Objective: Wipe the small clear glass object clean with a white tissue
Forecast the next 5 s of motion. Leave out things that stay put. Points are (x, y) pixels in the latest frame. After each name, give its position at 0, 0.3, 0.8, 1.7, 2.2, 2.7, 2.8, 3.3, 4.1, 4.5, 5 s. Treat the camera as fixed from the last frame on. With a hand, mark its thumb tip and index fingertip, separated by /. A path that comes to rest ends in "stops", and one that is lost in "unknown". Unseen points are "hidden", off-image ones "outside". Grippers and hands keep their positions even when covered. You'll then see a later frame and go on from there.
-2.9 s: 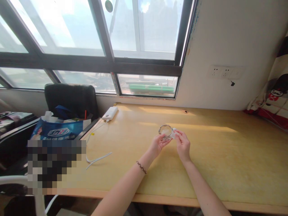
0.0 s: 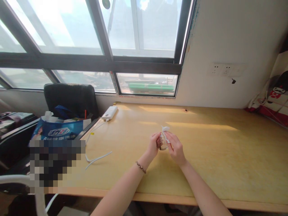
small clear glass dish: (162, 142) (162, 141) (164, 134) (168, 135) (164, 133) (162, 135) (163, 135) (166, 134) (170, 138) (171, 137) (167, 134)
white tissue: (166, 133) (166, 133) (169, 141) (175, 136) (167, 131) (170, 132) (171, 132) (173, 137) (177, 134) (177, 137) (173, 137)
left hand: (161, 134)/(160, 137) (161, 134)/(161, 138) (157, 130)/(159, 134) (172, 140)/(168, 133) (159, 131)/(166, 131) (157, 130)/(169, 133) (157, 130)/(169, 134) (161, 131)/(168, 132) (171, 141)/(168, 130) (175, 147)/(170, 131) (173, 142)/(166, 135)
right hand: (169, 142)/(164, 134) (169, 141)/(164, 134) (172, 135)/(167, 135) (177, 134)/(173, 135) (171, 139)/(166, 138) (172, 138)/(169, 131) (173, 138)/(170, 131) (173, 135)/(172, 135) (176, 133)/(175, 133) (177, 134)/(175, 135) (173, 135)/(172, 140)

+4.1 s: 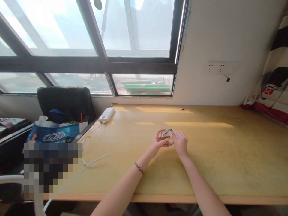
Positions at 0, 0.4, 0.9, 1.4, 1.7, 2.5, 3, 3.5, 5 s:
small clear glass dish: (167, 137) (169, 137) (164, 134) (169, 141) (171, 142) (169, 137) (161, 134) (161, 135) (167, 132)
white tissue: (174, 133) (174, 136) (170, 136) (171, 133) (170, 133) (175, 130) (170, 133) (166, 128) (168, 144)
left hand: (168, 140)/(165, 130) (171, 147)/(167, 131) (170, 142)/(163, 135) (169, 145)/(167, 141) (169, 147)/(168, 142) (163, 134)/(169, 137) (155, 131)/(159, 131) (156, 131)/(158, 133) (167, 141)/(171, 138)
right hand: (173, 133)/(172, 133) (174, 134)/(172, 135) (170, 134)/(169, 140) (171, 135)/(170, 136) (170, 136)/(169, 136) (176, 136)/(173, 132) (168, 139)/(173, 126) (169, 136)/(167, 127) (171, 135)/(172, 131)

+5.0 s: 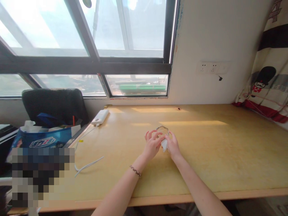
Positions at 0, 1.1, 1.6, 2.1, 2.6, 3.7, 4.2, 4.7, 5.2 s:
small clear glass dish: (162, 133) (200, 122) stops
white tissue: (164, 144) (201, 125) (201, 128) (163, 139) (163, 136) (165, 137) (164, 136) (182, 134) (208, 141)
left hand: (163, 142)/(166, 138) (159, 138)/(163, 133) (159, 139)/(163, 134) (164, 140)/(166, 142) (155, 134)/(158, 133) (158, 135)/(156, 132) (163, 138)/(158, 132) (160, 138)/(159, 132) (165, 144)/(166, 145)
right hand: (166, 135)/(168, 131) (205, 121)/(204, 124) (205, 121)/(207, 124) (166, 136)/(165, 136) (169, 137)/(169, 136) (173, 134)/(174, 131) (174, 133)/(175, 131) (190, 132)/(192, 131) (213, 139)/(217, 136)

